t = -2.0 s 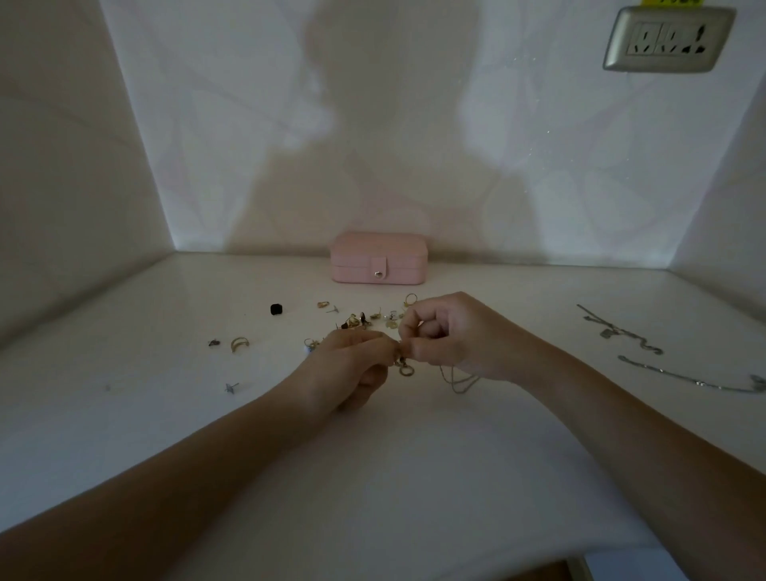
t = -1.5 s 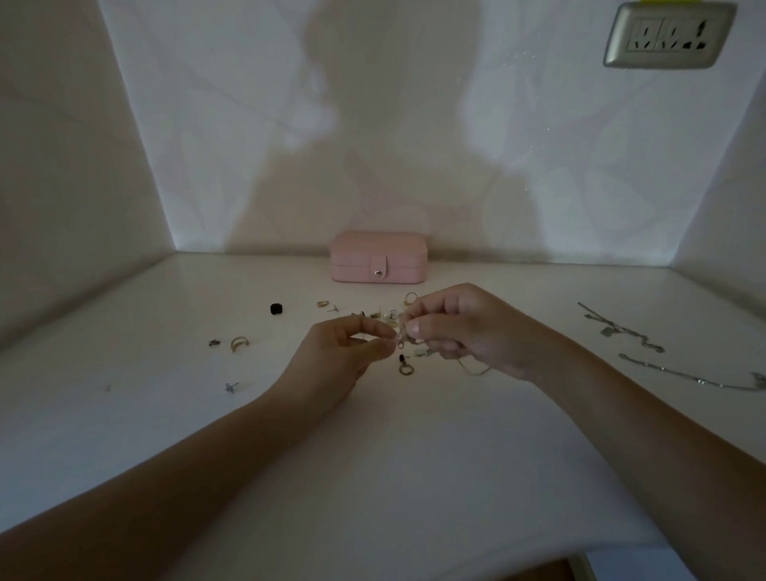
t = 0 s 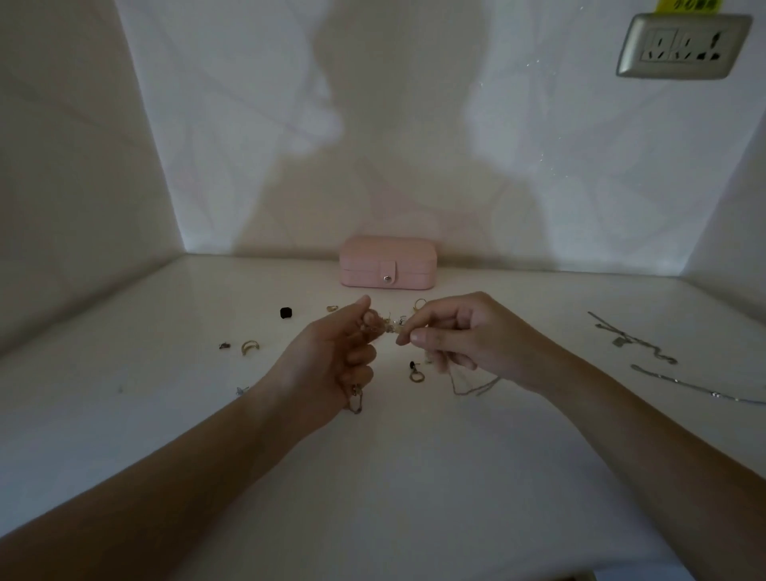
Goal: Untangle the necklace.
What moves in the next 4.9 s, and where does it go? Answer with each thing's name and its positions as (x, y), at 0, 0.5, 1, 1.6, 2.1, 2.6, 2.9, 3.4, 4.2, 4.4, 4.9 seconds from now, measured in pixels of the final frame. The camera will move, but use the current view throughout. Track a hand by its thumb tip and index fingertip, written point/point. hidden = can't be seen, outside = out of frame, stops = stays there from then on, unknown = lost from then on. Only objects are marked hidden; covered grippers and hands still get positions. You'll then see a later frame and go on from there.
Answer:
tangled thin chain necklace: (390, 327) (392, 320) (397, 324) (404, 331) (403, 342) (401, 350) (403, 349) (402, 359) (404, 340) (404, 338) (408, 330)
left hand: (378, 304)/(371, 327) (384, 306)/(390, 319) (390, 310)/(390, 325) (391, 340)/(391, 334) (402, 334)/(401, 340) (391, 343)/(391, 365) (398, 338)/(401, 356) (397, 355)/(398, 361) (401, 341)/(402, 348) (401, 338)/(407, 341) (399, 338)/(401, 344)
right hand: (410, 337)/(397, 343) (406, 325)/(394, 327) (407, 335)/(405, 331) (414, 334)/(418, 335) (406, 344)/(413, 344) (405, 350)/(406, 344) (410, 350)/(409, 346) (402, 354)/(406, 356) (406, 346)/(408, 351) (406, 350)/(411, 349) (410, 329)/(415, 334)

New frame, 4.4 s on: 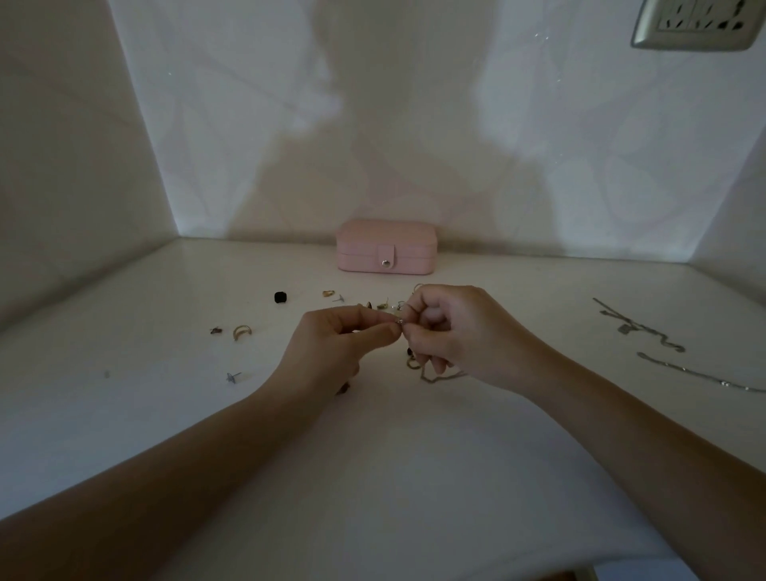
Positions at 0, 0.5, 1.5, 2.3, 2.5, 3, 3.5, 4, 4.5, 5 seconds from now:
left hand: (398, 324)/(404, 326) (396, 324)/(397, 330) (402, 318)/(394, 319) (391, 324)/(391, 329) (395, 314)/(395, 321) (391, 326)/(392, 326) (387, 318)/(387, 329) (386, 315)/(384, 328) (410, 309)/(406, 332) (406, 327)/(399, 341)
right hand: (403, 335)/(407, 335) (407, 314)/(412, 319) (395, 322)/(388, 320) (395, 326)/(405, 323) (398, 325)/(399, 325) (397, 333)/(405, 336) (398, 337)/(399, 340) (410, 322)/(413, 314) (407, 299)/(409, 329) (388, 315)/(402, 337)

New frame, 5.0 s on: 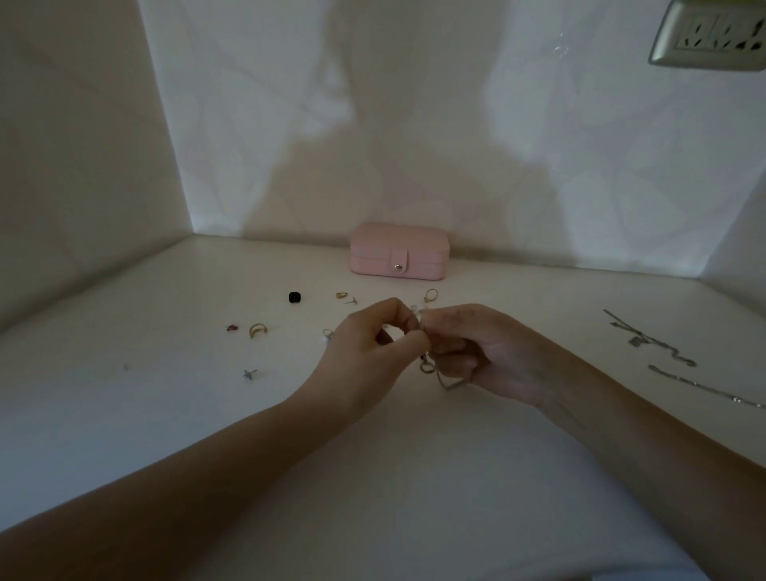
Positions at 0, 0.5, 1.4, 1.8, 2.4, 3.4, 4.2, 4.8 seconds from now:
tangled thin chain necklace: (424, 333) (413, 323) (413, 328) (423, 329) (414, 316) (416, 320) (413, 317) (419, 318)
left hand: (423, 331)/(417, 344) (416, 324)/(406, 320) (409, 325)/(411, 330) (418, 319)/(415, 330) (400, 313)/(406, 324) (402, 308)/(393, 325) (403, 313)/(393, 322) (417, 320)/(410, 323)
right hand: (407, 319)/(421, 341) (419, 321)/(411, 340) (412, 332)/(413, 340) (413, 312)/(423, 334) (427, 309)/(427, 326) (420, 315)/(416, 309) (419, 312)/(414, 296) (421, 313)/(420, 312)

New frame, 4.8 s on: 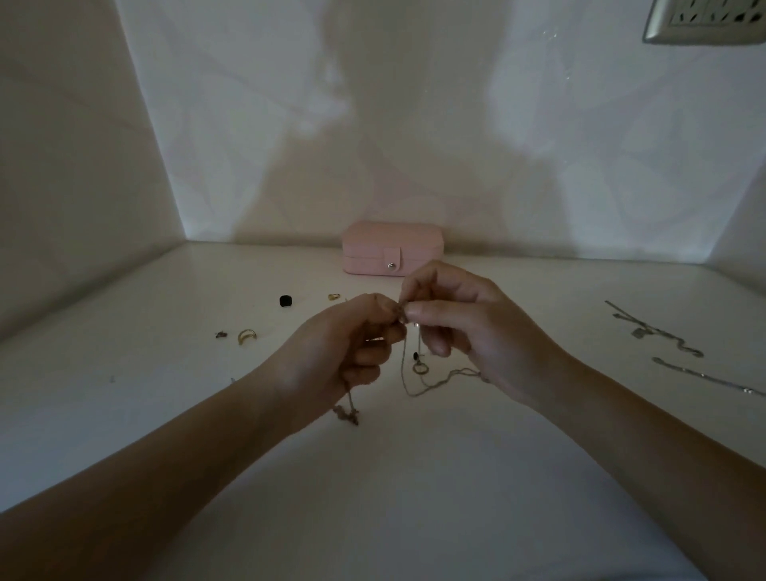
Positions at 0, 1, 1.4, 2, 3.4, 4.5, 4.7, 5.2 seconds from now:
tangled thin chain necklace: (405, 319) (411, 301) (406, 305) (404, 311) (395, 315) (396, 311) (403, 311) (400, 327)
left hand: (403, 321)/(395, 324) (416, 321)/(417, 325) (419, 313)/(413, 310) (396, 307)/(398, 317) (380, 300)/(389, 311) (387, 310)/(397, 325) (393, 316)/(400, 315) (389, 319)/(402, 330)
right hand: (407, 314)/(405, 312) (412, 291)/(414, 308) (409, 294)/(412, 311) (406, 302)/(405, 317) (393, 327)/(391, 316) (402, 318)/(398, 310) (406, 317)/(405, 314) (402, 328)/(408, 324)

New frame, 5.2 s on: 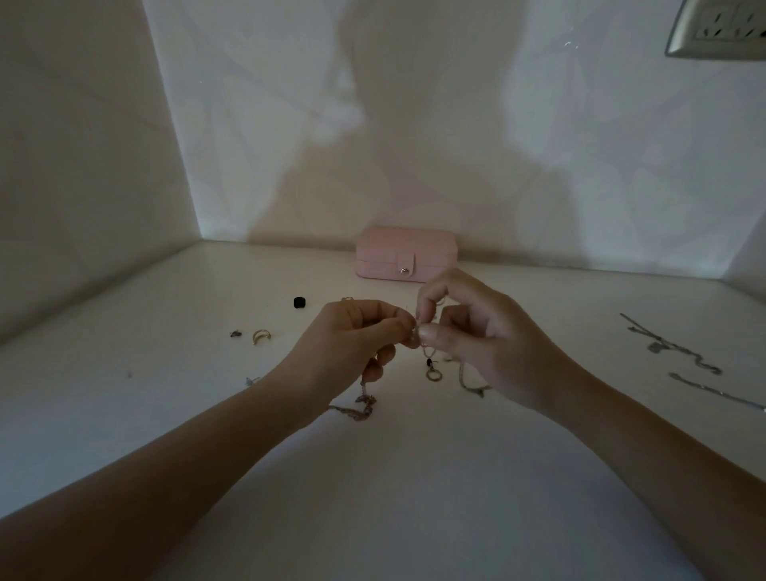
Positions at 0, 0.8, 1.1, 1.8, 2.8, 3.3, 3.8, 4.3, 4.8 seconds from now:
tangled thin chain necklace: (418, 333) (426, 328) (428, 344) (417, 326) (406, 325) (401, 322) (371, 309) (366, 291) (365, 271)
left hand: (406, 324)/(419, 336) (418, 327)/(420, 310) (444, 349)/(428, 340) (413, 313)/(416, 306) (402, 319)/(397, 326) (390, 299)/(390, 311) (364, 280)/(372, 290) (349, 291)/(352, 302) (341, 277)/(345, 281)
right hand: (419, 333)/(426, 330) (426, 320)/(429, 320) (428, 340)/(419, 335) (417, 319)/(420, 323) (413, 323)/(402, 322) (409, 339)/(397, 343) (376, 303)/(370, 295) (378, 282)/(378, 280) (387, 262)/(383, 256)

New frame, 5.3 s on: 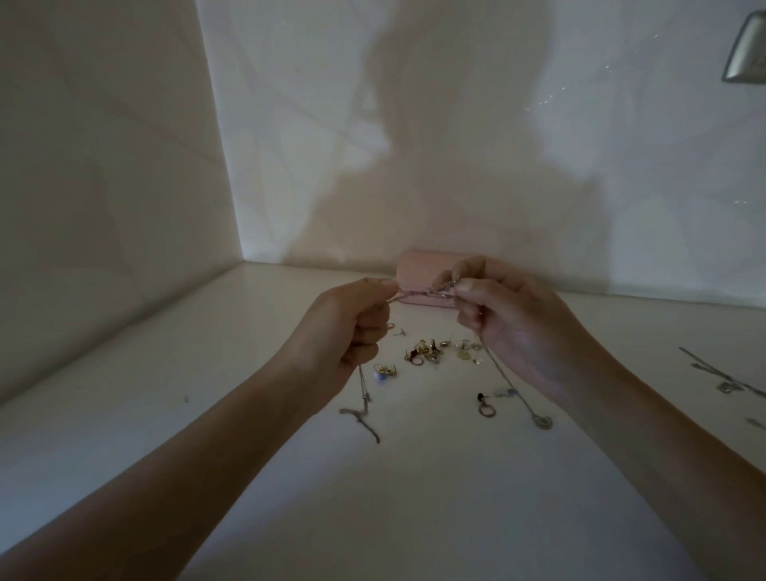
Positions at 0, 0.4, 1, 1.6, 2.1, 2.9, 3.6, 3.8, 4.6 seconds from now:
tangled thin chain necklace: (429, 292) (438, 293) (435, 290) (427, 305) (426, 308) (414, 326) (421, 321) (414, 319) (422, 319)
left hand: (393, 292)/(368, 304) (428, 304)/(427, 299) (423, 299)/(420, 300) (421, 317)/(410, 317) (409, 304)/(415, 326) (414, 314)/(425, 332) (413, 320)/(411, 330) (410, 317)/(410, 330) (417, 315)/(418, 336)
right hand: (453, 292)/(452, 288) (456, 285)/(454, 283) (459, 276)/(452, 280) (443, 285)/(441, 295) (439, 300)/(428, 302) (419, 335)/(425, 316) (418, 330)/(404, 317) (417, 327)/(408, 323) (419, 325)/(422, 324)

